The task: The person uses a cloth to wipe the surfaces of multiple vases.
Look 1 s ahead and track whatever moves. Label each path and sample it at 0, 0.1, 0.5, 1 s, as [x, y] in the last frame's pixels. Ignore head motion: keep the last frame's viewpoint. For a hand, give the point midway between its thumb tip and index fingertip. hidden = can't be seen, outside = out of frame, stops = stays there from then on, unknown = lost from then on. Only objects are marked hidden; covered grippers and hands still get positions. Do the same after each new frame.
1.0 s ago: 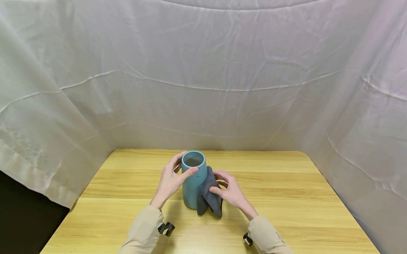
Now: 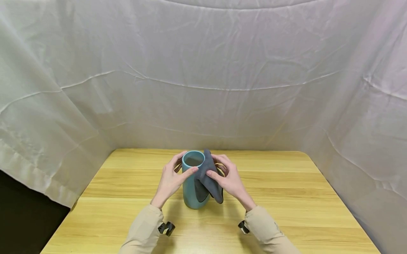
dark gray cloth: [209, 177] [209, 177] [209, 182] [210, 191]
right hand: [209, 163] [209, 164] [209, 169] [210, 178]

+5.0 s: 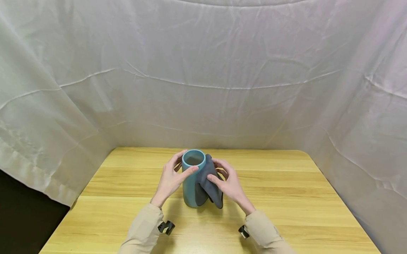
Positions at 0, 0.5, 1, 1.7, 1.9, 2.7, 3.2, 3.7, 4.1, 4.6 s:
dark gray cloth: [209, 182] [209, 175] [209, 179] [210, 191] [211, 191] [210, 191] [210, 191] [209, 192] [209, 192] hidden
right hand: [210, 168] [209, 161] [210, 166] [211, 177] [211, 178] stops

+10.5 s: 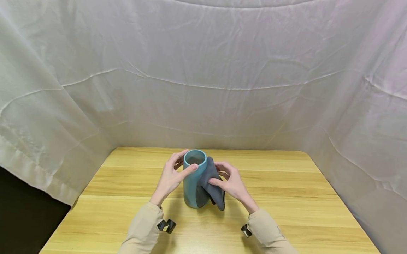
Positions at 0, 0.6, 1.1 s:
right hand: [211, 172] [212, 182] [212, 182]

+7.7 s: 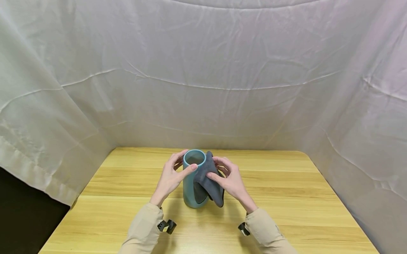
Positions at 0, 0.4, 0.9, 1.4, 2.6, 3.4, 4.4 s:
dark gray cloth: [209, 180] [209, 186] [210, 194] [210, 194] [209, 181] [210, 194] [209, 183]
right hand: [210, 167] [210, 173] [211, 181] [211, 181] [210, 168] [211, 181] [210, 169]

